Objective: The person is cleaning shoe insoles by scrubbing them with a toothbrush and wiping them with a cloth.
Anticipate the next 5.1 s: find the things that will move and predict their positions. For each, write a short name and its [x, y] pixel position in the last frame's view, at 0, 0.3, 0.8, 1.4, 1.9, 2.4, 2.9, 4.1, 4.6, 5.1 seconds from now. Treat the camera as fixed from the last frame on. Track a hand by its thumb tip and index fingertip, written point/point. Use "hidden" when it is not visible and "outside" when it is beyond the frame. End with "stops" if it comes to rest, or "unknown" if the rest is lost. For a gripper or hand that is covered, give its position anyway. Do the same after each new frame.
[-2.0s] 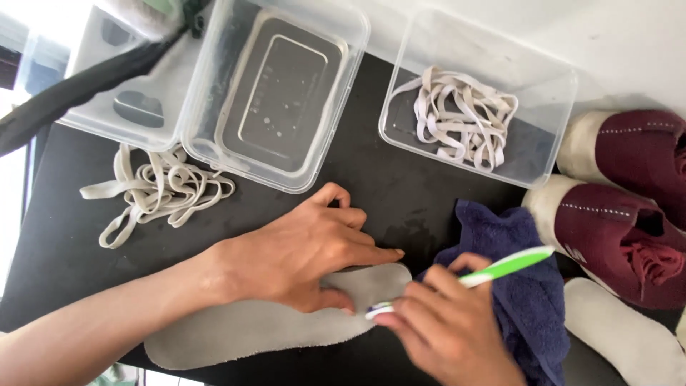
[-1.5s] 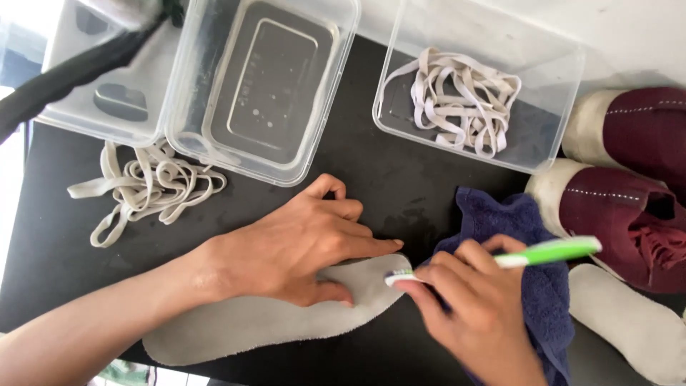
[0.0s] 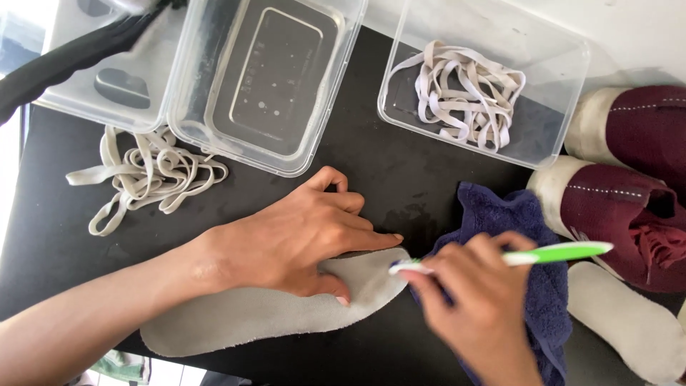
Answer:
green and white toothbrush: [502, 259] [501, 257] [481, 271] [505, 254] [460, 274] [477, 262] [424, 285] [463, 272] [443, 312] [408, 310]
left hand: [347, 310]/[398, 240] [346, 309]/[398, 240] [346, 311]/[397, 239] [347, 309]/[398, 241] [369, 248]/[394, 234] [368, 261]/[379, 276] [373, 257]/[360, 271] [369, 255]/[384, 263] [372, 256]/[366, 268] [360, 246]/[378, 262]
right hand: [397, 266]/[427, 278] [399, 266]/[428, 281] [384, 292]/[411, 307] [399, 251]/[427, 270] [367, 291]/[391, 311] [376, 274]/[409, 287] [335, 311]/[375, 327] [359, 291]/[388, 306] [341, 303]/[372, 334] [310, 316]/[340, 329]

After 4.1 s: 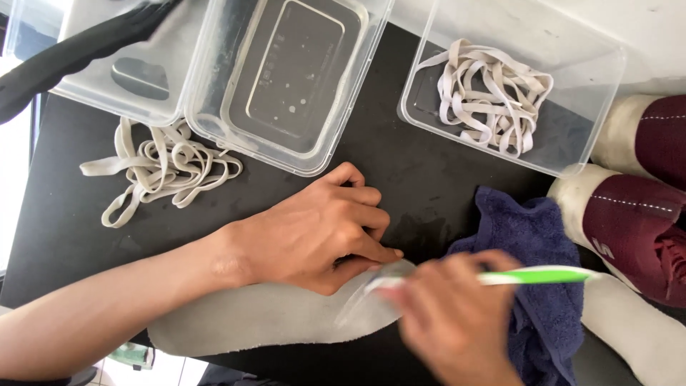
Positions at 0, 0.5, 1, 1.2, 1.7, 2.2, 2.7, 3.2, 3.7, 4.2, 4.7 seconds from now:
green and white toothbrush: [482, 279] [462, 319] [423, 315] [475, 278] [465, 284] [453, 292] [416, 306] [436, 278] [505, 269] [506, 261] [496, 262]
grey insole: [284, 310] [286, 311] [290, 306] [287, 305] [288, 304] [292, 304] [296, 303] [293, 300] [294, 299] [295, 293] [298, 298]
left hand: [387, 256]/[401, 265] [389, 258]/[382, 269] [377, 247]/[395, 264] [354, 244]/[400, 259] [352, 239]/[399, 246] [353, 237]/[407, 241] [357, 238]/[404, 241] [365, 238]/[405, 242] [366, 250]/[406, 239] [364, 245]/[409, 237] [383, 242]/[411, 232]
right hand: [374, 292]/[402, 309] [356, 304]/[387, 337] [323, 316]/[353, 330] [366, 277]/[394, 297] [350, 280]/[379, 298] [347, 291]/[376, 303] [321, 304]/[355, 326] [343, 279]/[371, 304] [394, 259]/[418, 281] [393, 258]/[419, 273] [381, 257]/[403, 276]

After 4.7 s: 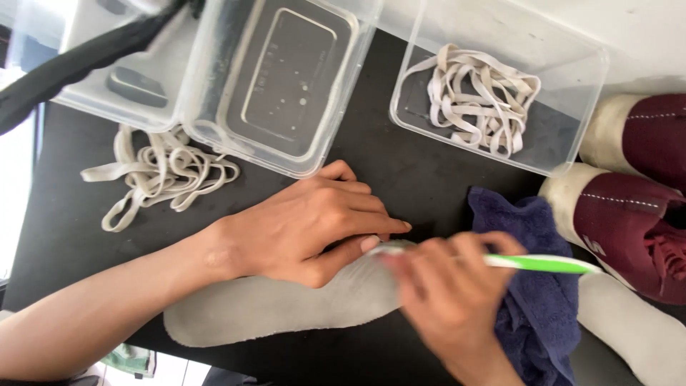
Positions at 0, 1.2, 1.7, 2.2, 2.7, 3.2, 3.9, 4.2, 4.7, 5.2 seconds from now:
green and white toothbrush: [488, 259] [609, 280] [579, 268] [541, 280] [403, 296] [434, 281] [501, 269] [522, 260] [475, 271] [556, 303]
grey insole: [295, 298] [303, 294] [331, 294] [318, 297] [293, 305] [298, 303] [315, 295] [316, 294] [319, 301] [327, 298]
dark blue cloth: [518, 280] [518, 280] [518, 280] [515, 285] [421, 298] [434, 280] [481, 266] [500, 268] [475, 260] [512, 269]
left hand: [377, 242]/[404, 232] [374, 268]/[412, 232] [390, 266]/[423, 231] [385, 248]/[418, 226] [375, 241]/[339, 249] [374, 240]/[364, 245] [351, 305]/[408, 237] [351, 306]/[415, 241] [395, 278]/[405, 266] [382, 301]/[419, 247]
right hand: [376, 257]/[398, 275] [482, 277]/[506, 292] [469, 285]/[496, 301] [454, 294]/[458, 293] [350, 316]/[339, 322] [368, 278]/[366, 290] [427, 254]/[432, 257] [453, 239]/[456, 245] [397, 265]/[404, 274] [480, 279]/[490, 304]

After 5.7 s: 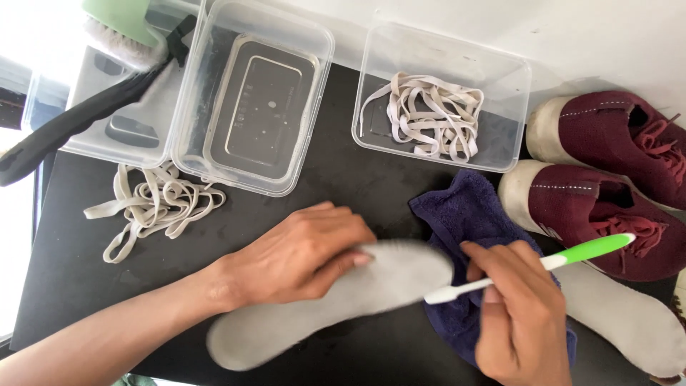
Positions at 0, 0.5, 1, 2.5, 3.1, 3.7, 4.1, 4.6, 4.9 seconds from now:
green and white toothbrush: [532, 268] [499, 276] [459, 266] [449, 285] [404, 320] [433, 289] [393, 328] [450, 288] [393, 332]
grey insole: [330, 300] [350, 274] stops
left hand: [366, 256]/[366, 245] [346, 228]/[378, 193] [365, 319]/[386, 214] [360, 304]/[380, 223] [360, 302]/[382, 224] [360, 296]/[381, 222] [363, 282]/[381, 222] stops
right hand: [487, 284]/[461, 251] [458, 279]/[455, 255] [375, 299]/[395, 294] [356, 318]/[377, 320] [329, 348]/[357, 352] [348, 325]/[373, 326] [320, 357]/[350, 361] [356, 317]/[385, 324] [315, 368]/[351, 372]

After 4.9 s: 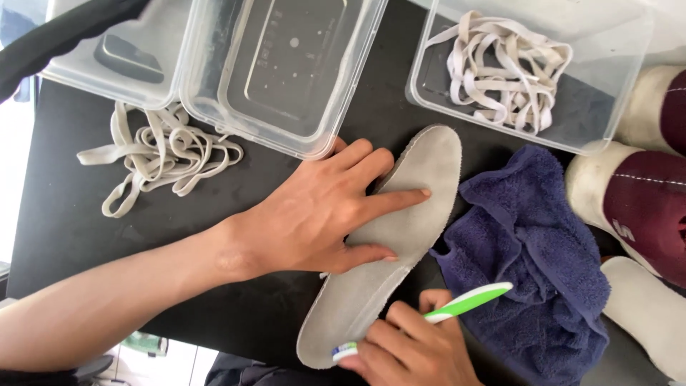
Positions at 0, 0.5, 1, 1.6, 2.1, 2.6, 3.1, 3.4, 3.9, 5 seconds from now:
green and white toothbrush: [424, 318] [508, 281] [449, 295] [521, 293] [583, 253] [594, 263] [466, 300] [432, 307] [439, 301] [465, 281]
left hand: [390, 259]/[422, 193] [388, 259]/[421, 188] [389, 258]/[422, 187] [390, 241]/[419, 179] [392, 240]/[423, 179] [395, 241]/[429, 181] [396, 235]/[424, 181] [396, 236]/[423, 182] [396, 235]/[423, 181] [385, 228]/[415, 174]
right hand: [337, 349]/[373, 354] [388, 287]/[420, 305] [356, 311]/[387, 323] [399, 274]/[428, 286] [473, 248]/[489, 263] [480, 278]/[500, 294] [380, 337]/[400, 334] [346, 336]/[394, 343] [354, 324]/[396, 331] [378, 287]/[412, 290]

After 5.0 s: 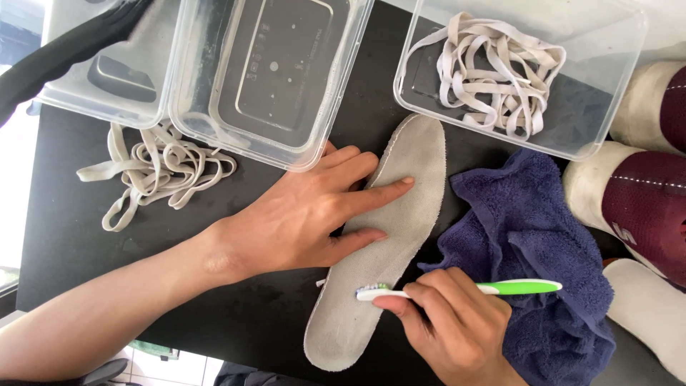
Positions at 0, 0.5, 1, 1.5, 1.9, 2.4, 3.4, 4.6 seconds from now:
green and white toothbrush: [461, 289] [537, 287] [600, 287] [594, 291] [569, 287] [435, 326] [480, 279] [586, 311]
grey insole: [378, 244] [377, 244] [377, 246] [384, 245] [380, 244] [378, 244] [380, 242] [362, 260]
left hand: [381, 237]/[408, 182] [381, 234]/[409, 180] [380, 233]/[407, 180] [385, 232]/[414, 180] [381, 230]/[413, 181] [380, 230]/[411, 177] [380, 230]/[409, 178] [364, 229]/[407, 209]
right hand: [374, 297]/[409, 298] [435, 252]/[466, 265] [475, 284]/[516, 300] [482, 313]/[520, 322] [459, 308]/[486, 305] [357, 354]/[403, 358] [391, 287]/[431, 291] [467, 274]/[499, 288]

